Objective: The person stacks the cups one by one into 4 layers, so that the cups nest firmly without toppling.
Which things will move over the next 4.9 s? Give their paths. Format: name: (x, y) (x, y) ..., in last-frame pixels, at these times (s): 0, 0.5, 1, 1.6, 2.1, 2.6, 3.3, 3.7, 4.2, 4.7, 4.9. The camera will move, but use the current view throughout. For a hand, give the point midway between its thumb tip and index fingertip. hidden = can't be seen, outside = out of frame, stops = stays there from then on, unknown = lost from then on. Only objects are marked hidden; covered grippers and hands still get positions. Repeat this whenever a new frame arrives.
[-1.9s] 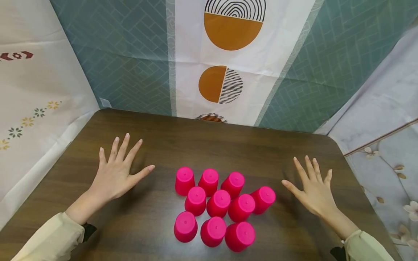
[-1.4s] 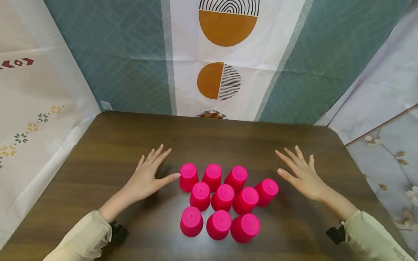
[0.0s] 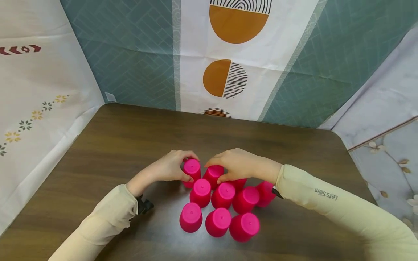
pink plastic cup: (191, 173) (195, 152) (199, 138) (200, 139) stops
pink plastic cup: (213, 176) (214, 176) (214, 175) (214, 175) (215, 175) (214, 176) (222, 152) (223, 146) (221, 144) (217, 144) (217, 144)
left hand: (193, 172) (196, 149) (200, 134) stops
right hand: (211, 175) (211, 176) (211, 176) (211, 176) (211, 176) (210, 176) (219, 147) (224, 142) (217, 140) (214, 139) (214, 138)

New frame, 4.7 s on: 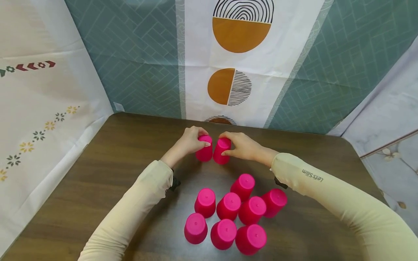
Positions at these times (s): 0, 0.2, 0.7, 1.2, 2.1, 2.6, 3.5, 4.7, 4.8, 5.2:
pink plastic cup: (243, 186) (243, 186) (243, 186) (243, 186) (243, 186) (241, 186) (245, 168) (241, 154) (240, 154) (237, 155)
left hand: (207, 139) (207, 139) (207, 139) (207, 140) (204, 145) (211, 193) (204, 198) stops
right hand: (219, 146) (219, 145) (228, 144) (241, 153) (246, 181) (242, 185) (250, 165) (244, 151) stops

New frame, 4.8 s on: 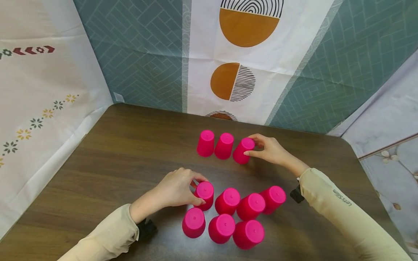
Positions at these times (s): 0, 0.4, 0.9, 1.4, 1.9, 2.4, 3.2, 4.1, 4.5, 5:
pink plastic cup: (204, 195) (203, 196) (204, 196) (239, 165) (269, 153) (265, 154) (261, 155) stops
pink plastic cup: (251, 206) (251, 206) (251, 206) (251, 206) (251, 206) (251, 206) (251, 206) (252, 206) (253, 201) (251, 175)
left hand: (204, 194) (204, 194) (205, 192) (237, 163) (269, 150) (268, 150) (267, 147) (237, 189) (234, 201) (228, 203)
right hand: (245, 147) (242, 148) (253, 153) (262, 190) (260, 205) (259, 205) (256, 205) (254, 205) (254, 201) (255, 170)

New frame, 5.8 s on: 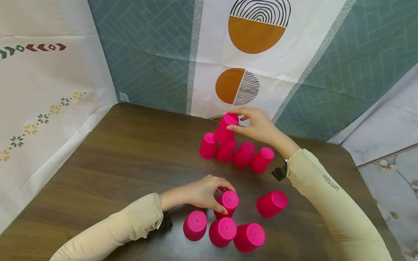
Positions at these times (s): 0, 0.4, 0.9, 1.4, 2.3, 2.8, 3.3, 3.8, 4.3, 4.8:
pink plastic cup: (226, 128) (224, 129) (221, 129) (231, 120) stops
pink plastic cup: (227, 203) (227, 203) (227, 203) (227, 202) (256, 157) (256, 140) (254, 137) (252, 134) (251, 133) (247, 132)
left hand: (229, 204) (229, 204) (229, 204) (230, 203) (257, 154) (258, 136) (256, 132) (255, 130) (253, 127) (250, 127)
right hand: (227, 121) (223, 122) (221, 122) (233, 125) (276, 176) (277, 198) (274, 201) stops

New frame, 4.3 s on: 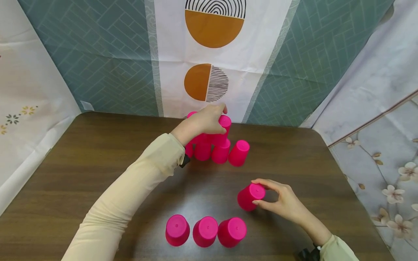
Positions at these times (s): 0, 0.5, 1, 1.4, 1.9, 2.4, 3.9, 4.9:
pink plastic cup: (251, 196) (251, 196) (250, 196) (250, 196) (252, 195) (254, 167) (236, 133) (236, 134)
left hand: (223, 123) (220, 123) (219, 123) (220, 119) (213, 164) (183, 215) (176, 228) (176, 228)
right hand: (251, 193) (251, 193) (251, 193) (251, 193) (253, 190) (257, 162) (237, 126) (237, 126)

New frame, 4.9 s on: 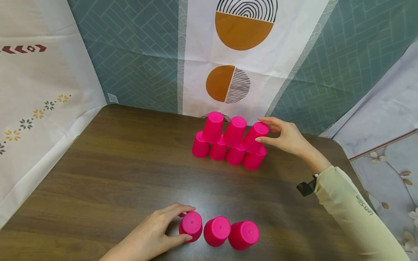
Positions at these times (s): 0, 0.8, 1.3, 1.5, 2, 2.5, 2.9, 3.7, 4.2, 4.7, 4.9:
pink plastic cup: (191, 226) (192, 226) (192, 193) (197, 173) (217, 133) (224, 108) (229, 106) (232, 107) stops
pink plastic cup: (217, 231) (217, 231) (217, 231) (217, 231) (217, 231) (217, 233) (218, 234) (219, 234) (219, 234) (218, 229) (226, 220)
left hand: (193, 224) (193, 223) (191, 192) (195, 171) (213, 129) (222, 103) (228, 101) (234, 97) (233, 98) (226, 99) (215, 112)
right hand: (257, 130) (269, 148) (252, 191) (236, 213) (217, 233) (213, 235) (214, 236) (216, 237) (216, 236) (218, 232) (228, 222)

